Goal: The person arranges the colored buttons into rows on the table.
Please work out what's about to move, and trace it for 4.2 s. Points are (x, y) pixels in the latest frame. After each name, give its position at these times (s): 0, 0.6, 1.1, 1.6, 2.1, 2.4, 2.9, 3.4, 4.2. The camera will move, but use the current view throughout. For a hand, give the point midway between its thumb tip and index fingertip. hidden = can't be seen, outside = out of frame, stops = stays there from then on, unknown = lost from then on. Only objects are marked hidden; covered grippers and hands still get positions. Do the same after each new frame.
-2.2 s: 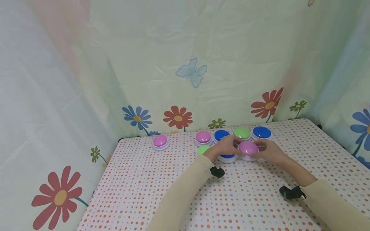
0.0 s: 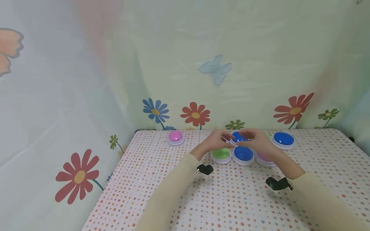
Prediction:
pink dome button with white base: (176, 137) (176, 137) (176, 137) (176, 137) (176, 137) (175, 136) (175, 136) (177, 137) (194, 132)
left hand: (242, 143) (216, 144) (199, 147) (182, 146) (174, 138) (177, 137) (180, 136) (182, 136) (199, 132)
right hand: (245, 137) (218, 133) (206, 135) (195, 137) (188, 134) (187, 135) (187, 136) (188, 135) (204, 132)

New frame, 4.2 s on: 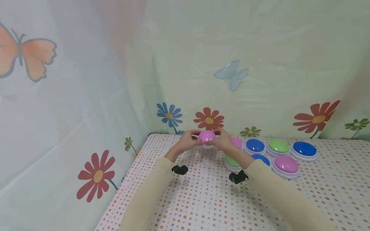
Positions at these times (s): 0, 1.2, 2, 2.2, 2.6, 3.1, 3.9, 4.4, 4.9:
pink dome button with white base: (207, 137) (256, 140) (292, 148) (300, 152) (311, 156) (317, 161) (317, 164) stops
left hand: (212, 137) (261, 139) (296, 148) (304, 150) (314, 155) (321, 160) (320, 163) (321, 164) (321, 166)
right hand: (217, 137) (267, 139) (304, 148) (314, 151) (325, 156) (332, 161) (331, 164) (333, 165) (333, 168)

